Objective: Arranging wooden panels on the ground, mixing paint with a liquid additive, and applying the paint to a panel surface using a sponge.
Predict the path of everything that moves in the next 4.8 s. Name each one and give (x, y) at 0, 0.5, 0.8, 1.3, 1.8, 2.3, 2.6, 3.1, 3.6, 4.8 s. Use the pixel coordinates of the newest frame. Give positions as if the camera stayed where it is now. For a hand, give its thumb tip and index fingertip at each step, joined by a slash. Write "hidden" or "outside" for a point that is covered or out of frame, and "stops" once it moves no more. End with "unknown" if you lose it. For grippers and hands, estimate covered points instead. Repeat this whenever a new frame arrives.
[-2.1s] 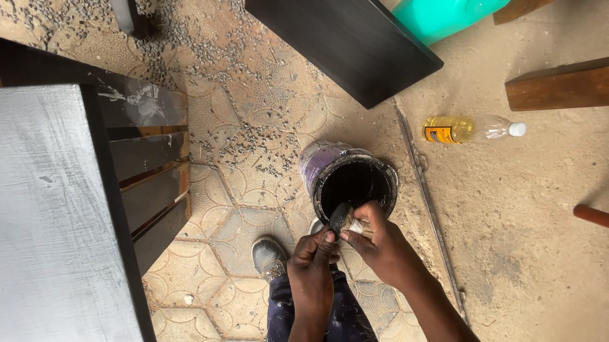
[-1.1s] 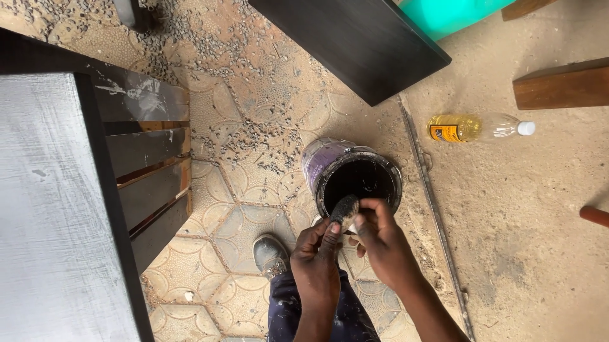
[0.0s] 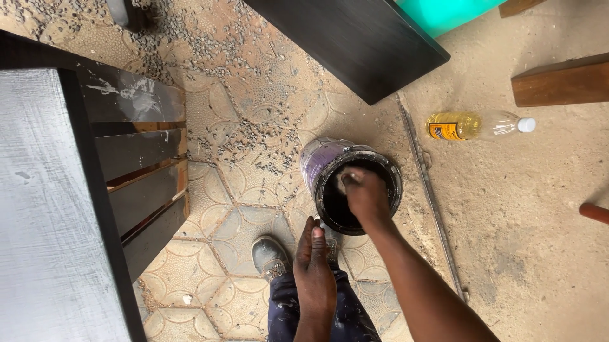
round paint-soaked sponge: (344, 181) (334, 198) (344, 205) (345, 210) (338, 177) (335, 201) (331, 208) (327, 207) (327, 205) (354, 215)
left hand: (317, 232)/(311, 221) (301, 230)/(308, 219) (294, 232)/(305, 217) (287, 233)/(303, 218) (293, 233)/(299, 221) (285, 234)/(303, 222) (280, 234)/(304, 219) (271, 235)/(302, 218) (269, 239)/(302, 220) (252, 249)/(304, 201)
right hand: (348, 180)/(348, 172) (344, 189)/(338, 195) (350, 191)/(348, 200) (352, 192)/(346, 197) (341, 186)/(344, 168) (343, 197)/(338, 202) (338, 198)/(334, 201) (335, 201)/(327, 202) (342, 207)/(334, 198) (366, 221)/(350, 215)

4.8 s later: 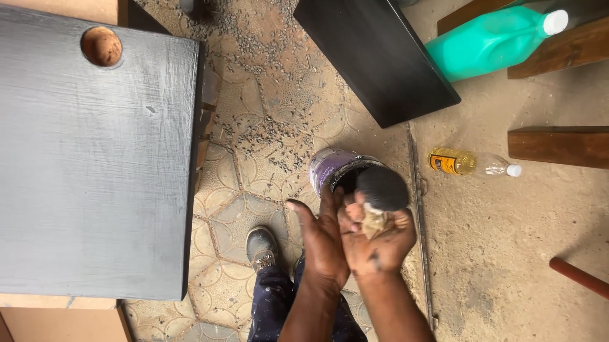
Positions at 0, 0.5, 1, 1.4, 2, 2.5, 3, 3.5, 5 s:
round paint-soaked sponge: (381, 193) (355, 185) (314, 178) (330, 120) (272, 118) (265, 202) (304, 32) (257, 257) (284, 90)
left hand: (284, 209)/(330, 183) (311, 194)/(301, 175) (72, 252)/(185, 150) (262, 260)/(300, 201) (178, 112)/(163, 192) (187, 115)/(159, 186) (174, 115)/(155, 187) (173, 102)/(160, 170) (190, 115)/(179, 184)
right hand: (390, 201)/(378, 191) (375, 197)/(362, 182) (335, 198)/(322, 167) (351, 144)/(352, 117) (283, 114)/(280, 110) (273, 206)/(270, 198) (313, 20)/(315, 15) (268, 247)/(268, 251) (297, 80)/(292, 84)

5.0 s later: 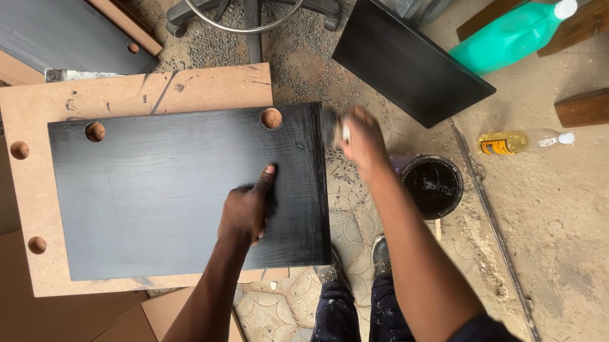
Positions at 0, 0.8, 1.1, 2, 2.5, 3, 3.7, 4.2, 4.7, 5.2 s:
round paint-soaked sponge: (331, 128) (305, 109) (313, 137) (354, 233) (316, 120) (339, 233) (345, 96) (321, 118) (329, 183) (346, 261)
left hand: (271, 164)/(270, 213) (243, 161)/(243, 215) (240, 161)/(242, 215) (265, 153)/(267, 198) (265, 158)/(268, 208) (264, 160)/(268, 207) (252, 172)/(257, 226) (257, 168)/(258, 221) (260, 165)/(263, 211) (279, 166)/(281, 211)
right hand: (340, 119)/(336, 122) (308, 93)/(303, 103) (303, 123)/(298, 129) (359, 222)/(358, 222) (311, 113)/(321, 111) (345, 232)/(345, 224) (331, 87)/(344, 87) (317, 108)/(313, 122) (315, 179)/(312, 186) (342, 242)/(338, 246)

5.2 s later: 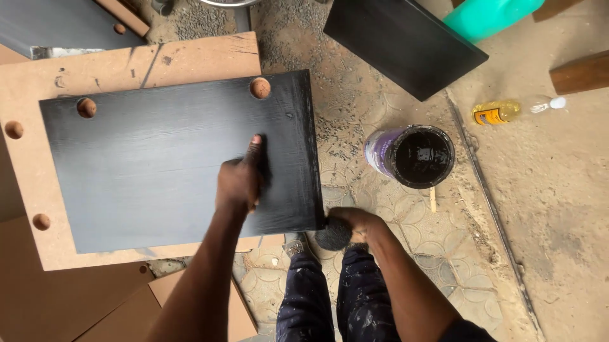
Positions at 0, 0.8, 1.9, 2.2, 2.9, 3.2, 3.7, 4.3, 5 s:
round paint-soaked sponge: (333, 234) (345, 250) (307, 255) (336, 232) (384, 163) (394, 213) (433, 174) (414, 152) (409, 154)
black painted panel with two round holes: (187, 163) (187, 163) (176, 157) (203, 148) (244, 154) (237, 129) (216, 115) stops
left hand: (256, 138)/(261, 183) (249, 263)/(256, 248) (165, 252)/(183, 254) (164, 245)/(173, 244) (302, 220)/(325, 201) (303, 192)/(325, 169) (378, 182)/(383, 175) (404, 183)/(389, 177) (394, 175)/(385, 177)
right hand: (329, 216)/(325, 220) (356, 254)/(341, 258) (316, 244)/(309, 235) (344, 218)/(335, 211) (399, 167)/(378, 161) (416, 222)/(391, 210) (443, 178)/(441, 176) (414, 160)/(417, 148) (409, 161)/(412, 152)

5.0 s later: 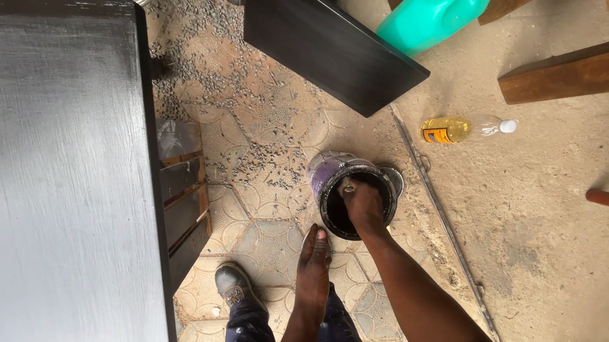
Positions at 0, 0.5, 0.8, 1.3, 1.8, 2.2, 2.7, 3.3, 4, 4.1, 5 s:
round paint-soaked sponge: (347, 187) (345, 201) (338, 198) (339, 204) (326, 189) (220, 192) (177, 138) (191, 265) (176, 55) (172, 79) (221, 221)
left hand: (322, 234)/(318, 226) (311, 231)/(318, 225) (307, 230)/(318, 225) (306, 232)/(320, 228) (292, 248)/(305, 254) (83, 181)/(80, 262) (77, 181)/(60, 256) (80, 184)/(84, 237) (95, 187)/(74, 234) (95, 186)/(64, 239) (135, 194)/(122, 225)
right hand: (347, 196)/(350, 183) (358, 189)/(356, 195) (351, 192)/(348, 196) (350, 196)/(348, 203) (341, 185)/(323, 186) (226, 204)/(233, 174) (183, 147)/(182, 132) (196, 262)/(202, 247) (184, 43)/(189, 45) (181, 71)/(187, 74) (221, 226)/(227, 213)

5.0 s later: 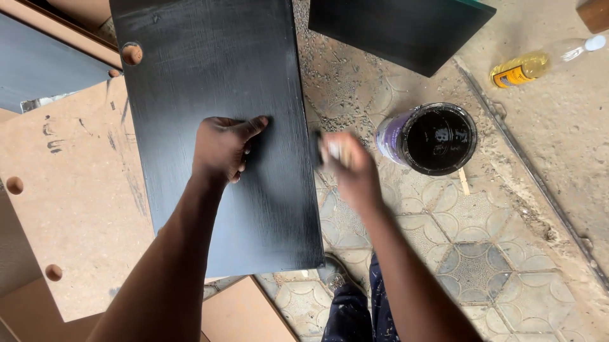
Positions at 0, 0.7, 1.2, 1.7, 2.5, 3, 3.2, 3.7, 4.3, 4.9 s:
round paint-soaked sponge: (321, 150) (323, 231) (318, 224) (304, 175) (246, 30) (292, 281) (305, 291) (330, 90) (291, 12) (295, 75)
left hand: (263, 120)/(255, 146) (251, 115)/(241, 144) (247, 119)/(235, 150) (249, 116)/(227, 156) (206, 112)/(218, 153) (217, 119)/(220, 149) (222, 123)/(220, 151) (232, 117)/(231, 152) (229, 128)/(225, 161) (234, 126)/(231, 157)
right hand: (323, 152)/(324, 146) (329, 234)/(329, 226) (317, 209)/(323, 216) (308, 180)/(308, 170) (246, 33)/(254, 24) (293, 290)/(293, 282) (304, 294)/(310, 281) (344, 85)/(329, 74) (306, 8)/outside (290, 60)/(277, 59)

